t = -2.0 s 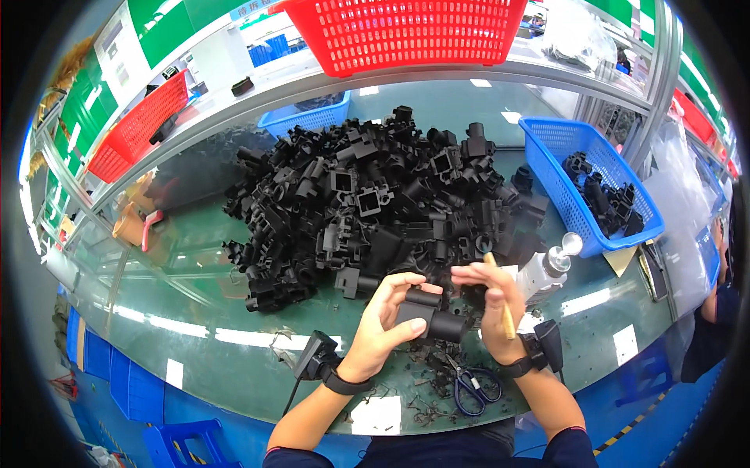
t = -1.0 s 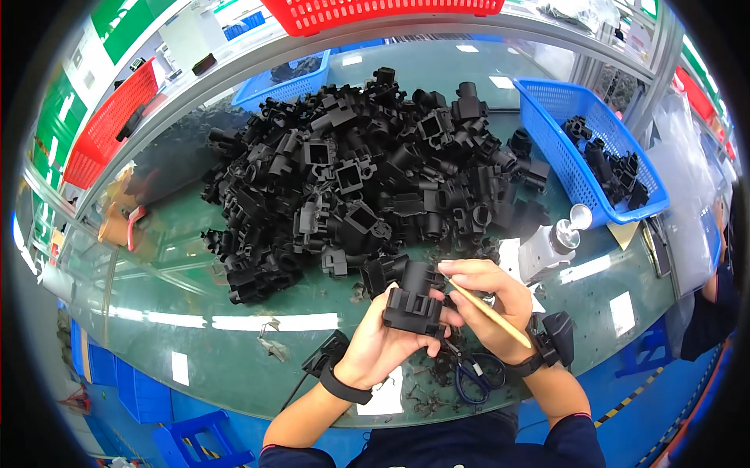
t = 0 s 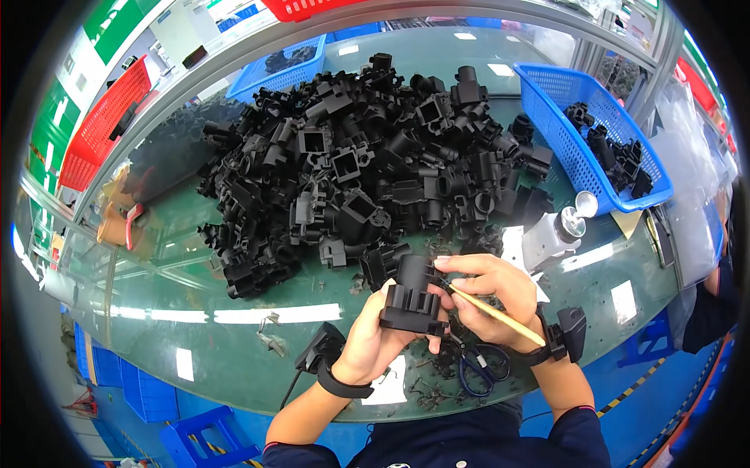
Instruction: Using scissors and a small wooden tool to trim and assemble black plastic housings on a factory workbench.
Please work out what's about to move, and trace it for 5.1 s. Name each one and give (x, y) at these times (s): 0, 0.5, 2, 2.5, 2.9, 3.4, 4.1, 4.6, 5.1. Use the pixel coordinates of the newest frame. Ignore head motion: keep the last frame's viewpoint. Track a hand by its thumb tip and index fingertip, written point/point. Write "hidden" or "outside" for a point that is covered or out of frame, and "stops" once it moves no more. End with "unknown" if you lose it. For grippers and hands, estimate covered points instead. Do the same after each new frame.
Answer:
black plastic housing: (414, 297) (416, 302) (381, 283) (384, 279) (382, 280) (385, 281) (400, 283) stops
wooden-handled trimming knife: (495, 314) (498, 307) (483, 319) (484, 306) (486, 304) (477, 325) (485, 330) (477, 356) (527, 270)
left hand: (385, 279)/(439, 289) (384, 281)/(438, 294) (345, 272)/(400, 268) (350, 269)/(392, 259) (346, 269)/(394, 260) (348, 274)/(398, 261) (378, 283)/(406, 265) (396, 299)/(402, 263) (373, 270)/(425, 268)
right hand: (454, 295)/(464, 285) (455, 292)/(462, 284) (439, 318)/(448, 310) (441, 301)/(446, 293) (444, 306)/(445, 298) (437, 307)/(445, 301) (439, 326)/(442, 312) (435, 328)/(439, 321) (492, 261)/(494, 252)

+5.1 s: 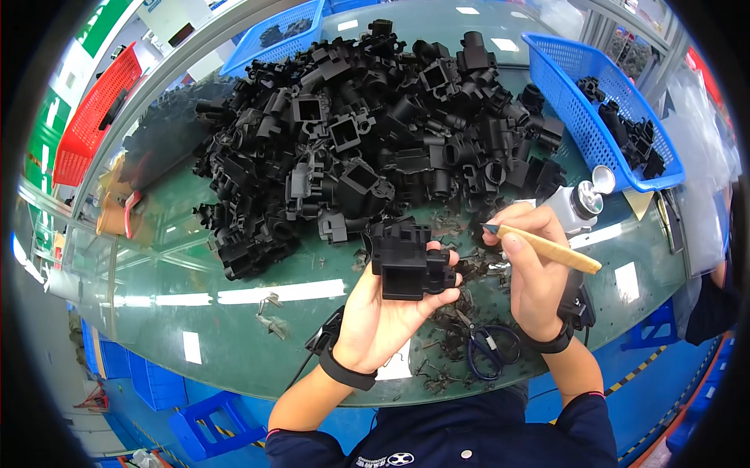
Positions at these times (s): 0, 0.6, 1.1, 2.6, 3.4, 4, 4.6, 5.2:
black plastic housing: (407, 260) (400, 259) (397, 257) (434, 316) (439, 319) (439, 325) (431, 333) (431, 341)
wooden-handled trimming knife: (543, 247) (509, 267) (476, 283) (582, 293) stops
metal tweezers: hidden hidden hidden (568, 299) (565, 305) (518, 390) (476, 380) (478, 377)
left hand: (376, 246)/(432, 243) (367, 249)/(417, 234) (348, 242)/(404, 229) (459, 374)/(433, 262) (462, 372)/(418, 260) (476, 369)/(431, 272) (467, 373)/(406, 300) (472, 373)/(413, 312)
right hand: (506, 237)/(508, 227) (469, 255)/(467, 241) (429, 286)/(447, 262) (564, 316)/(567, 324) (554, 310)/(549, 295) (482, 405)/(512, 380) (461, 404)/(491, 391) (463, 414)/(484, 402)

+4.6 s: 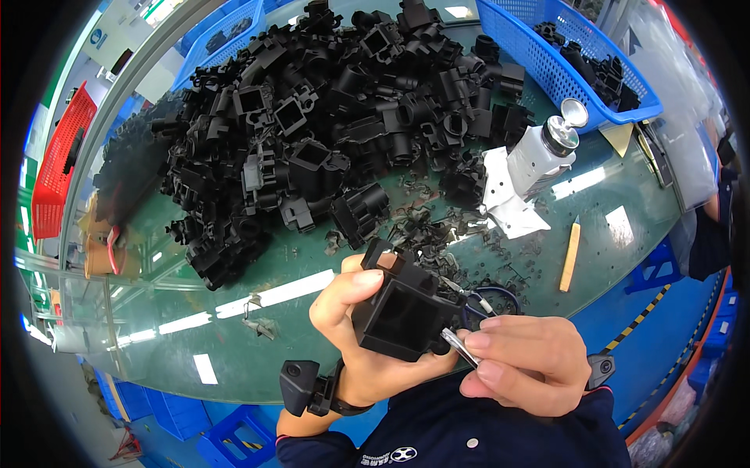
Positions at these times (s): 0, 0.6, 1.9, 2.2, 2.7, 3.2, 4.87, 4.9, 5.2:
black plastic housing: (407, 307) (409, 316) (408, 313) (409, 313) (419, 313) (423, 309) (437, 303) (437, 303) (447, 309)
metal tweezers: (466, 352) (470, 349) (494, 347) (465, 351) (492, 343) (471, 348) (482, 353) (483, 354) (474, 356)
left hand: (460, 344)/(366, 273) (466, 343)/(375, 285) (462, 341)/(372, 272) (461, 348)/(376, 271) (477, 351)/(391, 259) (474, 350)/(398, 251) (472, 362)/(430, 246) (472, 362)/(430, 245) (468, 380)/(449, 251)
right hand: (456, 382)/(485, 363) (461, 392)/(480, 377) (485, 383)/(509, 369) (455, 379)/(477, 372) (484, 377)/(502, 356) (478, 372)/(496, 361) (484, 388)/(504, 374) (482, 390)/(501, 376) (475, 388)/(489, 378)

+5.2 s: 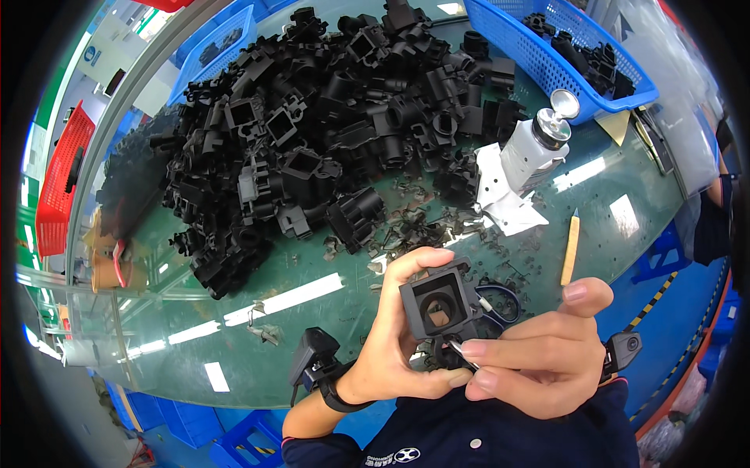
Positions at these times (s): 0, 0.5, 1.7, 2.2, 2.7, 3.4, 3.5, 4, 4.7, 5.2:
black plastic housing: (441, 310) (453, 314) (461, 319) (462, 318) (460, 313) (458, 312) (459, 314) (460, 312) (457, 314) (451, 319)
metal tweezers: (466, 357) (491, 358) (469, 362) (480, 368) (500, 357) (514, 358) (504, 359) (476, 349) (482, 355) (505, 361)
left hand: (464, 380)/(441, 252) (463, 387)/(459, 256) (468, 391)/(471, 262) (464, 391)/(472, 262) (470, 382)/(465, 257) (471, 382)/(461, 256) (469, 383)/(463, 258) (473, 377)/(461, 256) (477, 376)/(453, 256) (480, 377)/(441, 264)
right hand: (468, 388)/(481, 379) (493, 388)/(512, 374) (472, 394)/(488, 393) (485, 394)/(504, 386) (502, 395)/(518, 378) (515, 398)/(537, 374) (510, 400)/(529, 381) (466, 389)/(483, 388) (477, 391)/(490, 388) (509, 401)/(532, 383)

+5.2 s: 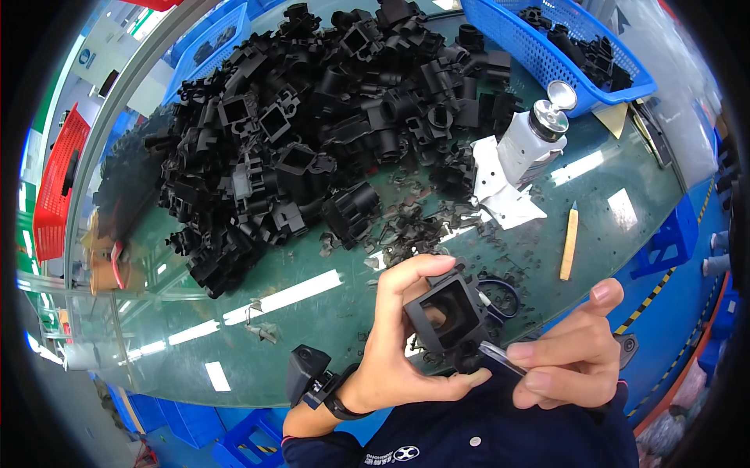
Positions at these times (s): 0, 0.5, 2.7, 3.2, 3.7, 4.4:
black plastic housing: (449, 316) (449, 317) (457, 319) (460, 321) (457, 320) (428, 319)
metal tweezers: (505, 359) (478, 354) (521, 357) (485, 362) (594, 349) (563, 325)
left hand: (480, 374)/(438, 259) (484, 374)/(437, 261) (479, 391)/(463, 265) (481, 387)/(456, 266) (480, 387)/(452, 263) (470, 376)/(411, 258)
right hand: (510, 400)/(533, 381) (468, 396)/(489, 396) (507, 409)/(532, 391) (485, 403)/(497, 401) (554, 390)/(585, 343) (530, 353)/(536, 319)

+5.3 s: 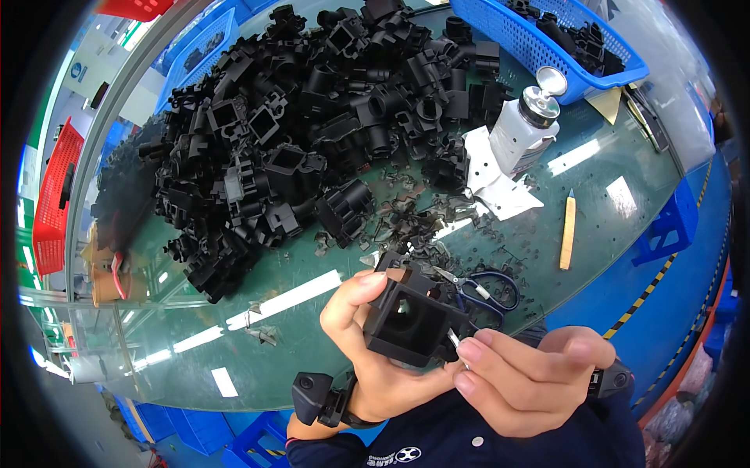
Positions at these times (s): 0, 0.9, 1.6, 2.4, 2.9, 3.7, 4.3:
black plastic housing: (412, 318) (424, 315) (423, 318) (421, 320) (419, 322) (444, 338) (480, 318)
metal tweezers: (458, 347) (463, 344) (477, 357) (487, 356) (551, 317) (516, 240) (526, 239)
left hand: (476, 353)/(366, 276) (480, 353)/(387, 266) (473, 351)/(386, 272) (469, 355)/(386, 282) (479, 374)/(377, 258) (464, 410)/(455, 291) (479, 362)/(475, 280)
right hand: (490, 378)/(471, 380) (493, 383)/(476, 382) (509, 370)/(494, 381) (506, 368)/(503, 384) (536, 317)/(550, 316) (475, 310)/(465, 264) (499, 343)/(516, 276)

